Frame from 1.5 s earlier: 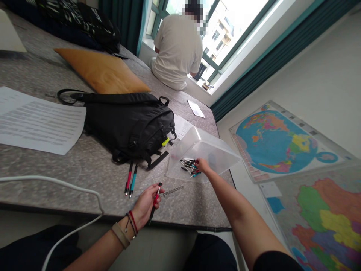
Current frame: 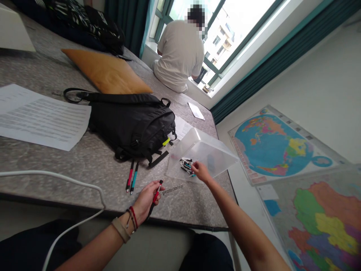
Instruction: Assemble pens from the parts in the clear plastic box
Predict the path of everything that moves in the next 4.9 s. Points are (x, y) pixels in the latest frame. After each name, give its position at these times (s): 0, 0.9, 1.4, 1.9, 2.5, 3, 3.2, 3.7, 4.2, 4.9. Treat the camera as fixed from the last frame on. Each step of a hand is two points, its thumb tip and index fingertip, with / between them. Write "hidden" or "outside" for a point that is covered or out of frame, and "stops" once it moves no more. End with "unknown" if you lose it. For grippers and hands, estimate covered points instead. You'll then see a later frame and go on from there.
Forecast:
red pen with black grip: (156, 198) (162, 192) (162, 191) (165, 191) (172, 204) (187, 243) (191, 260) outside outside (171, 266)
small silver pen tip: (191, 165) (172, 186) (171, 187) (173, 190) (181, 217) (189, 244) (194, 262) outside hidden hidden
left hand: (162, 184)/(162, 183) (170, 192)/(172, 188) (169, 189)/(171, 187) (171, 190)/(171, 191) (175, 206)/(177, 208) (184, 247)/(190, 248) (187, 261)/(191, 260) outside outside outside/(169, 261)
right hand: (192, 167)/(192, 169) (175, 188)/(175, 185) (173, 188)/(174, 187) (176, 191)/(175, 192) (178, 202)/(177, 214) (194, 251)/(192, 251) (200, 269)/(196, 268) outside outside (180, 264)/(175, 261)

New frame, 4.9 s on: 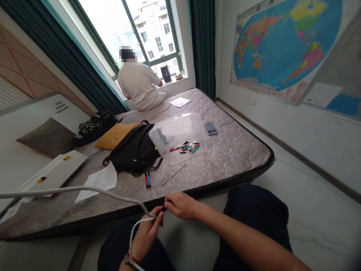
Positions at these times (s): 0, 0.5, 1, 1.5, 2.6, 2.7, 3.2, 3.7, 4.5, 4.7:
red pen with black grip: (162, 209) (173, 192) (174, 194) (165, 195) (143, 196) (145, 196) (167, 195) (167, 198) (144, 182) (145, 183)
left hand: (164, 213)/(167, 209) (176, 195)/(177, 192) (174, 197)/(176, 193) (168, 198)/(168, 200) (133, 189)/(141, 197) (140, 187)/(145, 196) (162, 186)/(164, 182) (163, 204)/(163, 199) (145, 189)/(143, 186) (150, 189)/(144, 181)
right hand: (167, 206)/(168, 207) (177, 189)/(179, 197) (178, 192)/(177, 195) (176, 193)/(176, 198) (175, 199)/(175, 202) (175, 199)/(176, 203) (172, 202)/(171, 207) (176, 186)/(176, 187) (178, 184)/(176, 192) (177, 186)/(175, 194)

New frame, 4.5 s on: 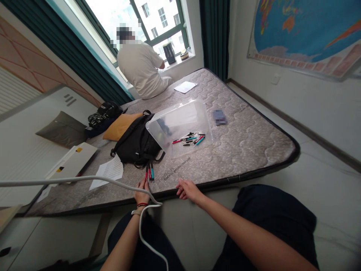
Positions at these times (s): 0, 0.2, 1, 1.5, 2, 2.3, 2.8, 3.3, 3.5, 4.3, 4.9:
red pen with black grip: (147, 175) (148, 176) (149, 174) (150, 173) (153, 172) (154, 171) (155, 172) (154, 170) (154, 168) hidden hidden
red pen with black grip: (149, 172) (149, 172) (151, 171) (152, 171) (155, 171) (155, 170) (156, 171) (157, 170) hidden hidden hidden
teal pen with black grip: (152, 172) (152, 172) (153, 172) (154, 172) (157, 171) (158, 170) (159, 171) (160, 172) hidden hidden hidden
left hand: (148, 182)/(146, 178) (153, 182)/(147, 173) (152, 184)/(150, 173) (154, 181)/(151, 172) (156, 180)/(154, 170) (158, 180)/(156, 170) (160, 180)/(156, 168) (163, 180)/(160, 168) (169, 177)/(168, 165) (179, 148)/(180, 141) (183, 150)/(182, 149)
right hand: (180, 179)/(177, 188) (178, 182)/(176, 190) (176, 188)/(175, 194) (176, 190)/(175, 196) (176, 191)/(175, 197) (176, 192)/(175, 197) (175, 192)/(175, 198) (175, 193)/(175, 199) (174, 194)/(174, 199) (176, 188)/(176, 194) (185, 168)/(184, 171)

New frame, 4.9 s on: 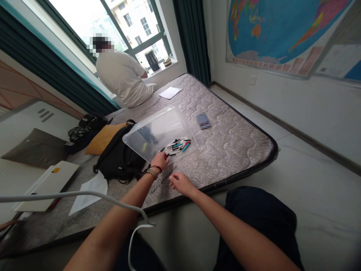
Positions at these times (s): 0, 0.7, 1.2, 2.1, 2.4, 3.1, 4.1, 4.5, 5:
red pen barrel: (167, 156) (171, 175) (173, 174) (185, 168) (184, 170) (184, 168) (187, 170) (185, 173) (184, 172)
thin pen refill: hidden hidden hidden hidden hidden (173, 149) (174, 173) (175, 169) hidden
left hand: (169, 158)/(168, 158) (173, 182)/(172, 181) (174, 182)/(174, 180) (176, 157)/(176, 152) (176, 153)/(177, 154) (174, 153)/(174, 153) (175, 171)/(174, 171) (176, 171)/(175, 171) (171, 153)/(172, 152)
right hand: (170, 179)/(170, 182) (170, 176)/(170, 175) (170, 176)/(171, 174) (183, 166)/(183, 165) (182, 167)/(180, 166) (182, 166)/(181, 166) (188, 162)/(181, 164) (184, 166)/(181, 167) (182, 166)/(180, 167)

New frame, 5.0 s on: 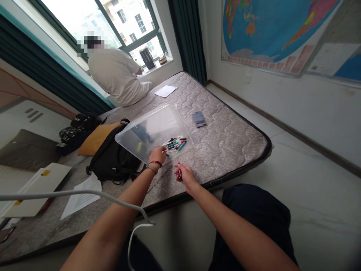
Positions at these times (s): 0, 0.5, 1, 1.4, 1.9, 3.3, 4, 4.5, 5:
red pen barrel: (179, 171) (178, 171) (179, 171) (179, 170) (175, 168) (186, 162) (180, 167) (175, 168) (167, 179)
thin pen refill: hidden hidden hidden (173, 149) (169, 164) (173, 168) (173, 165) (170, 168) hidden
left hand: (166, 152)/(167, 151) (174, 149)/(173, 150) (175, 150)/(175, 150) (172, 153)/(172, 152) (166, 167)/(168, 167) (171, 170)/(171, 168) (171, 169)/(172, 170) (172, 169)/(173, 171) (164, 181)/(163, 177)
right hand: (178, 165)/(175, 166) (177, 164)/(174, 166) (177, 164)/(175, 166) (178, 164)/(175, 165) (172, 169)/(169, 165) (183, 163)/(182, 160) (178, 168)/(175, 165) (171, 170)/(169, 169) (162, 181)/(161, 180)

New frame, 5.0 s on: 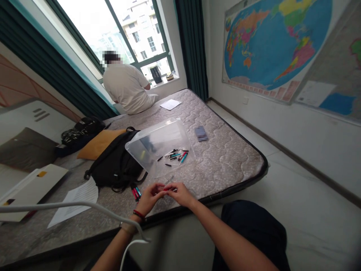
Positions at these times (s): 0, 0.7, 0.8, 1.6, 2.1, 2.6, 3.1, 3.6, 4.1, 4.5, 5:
left hand: (166, 191)/(165, 187) (177, 194)/(178, 181) (176, 192)/(178, 180) (174, 188)/(176, 178) (174, 188)/(176, 178) (174, 188)/(175, 179) (174, 189)/(175, 179) (176, 191)/(176, 179) (175, 191)/(176, 180) (173, 190)/(174, 178) (173, 189)/(174, 181)
right hand: (165, 191)/(163, 189) (166, 193)/(160, 191) (165, 193)/(160, 192) (173, 163)/(172, 163) (170, 159)/(171, 160) (170, 161)/(171, 162) (166, 177)/(167, 176) (163, 192)/(164, 192) (167, 192)/(166, 186) (173, 177)/(170, 176) (170, 178)/(170, 179)

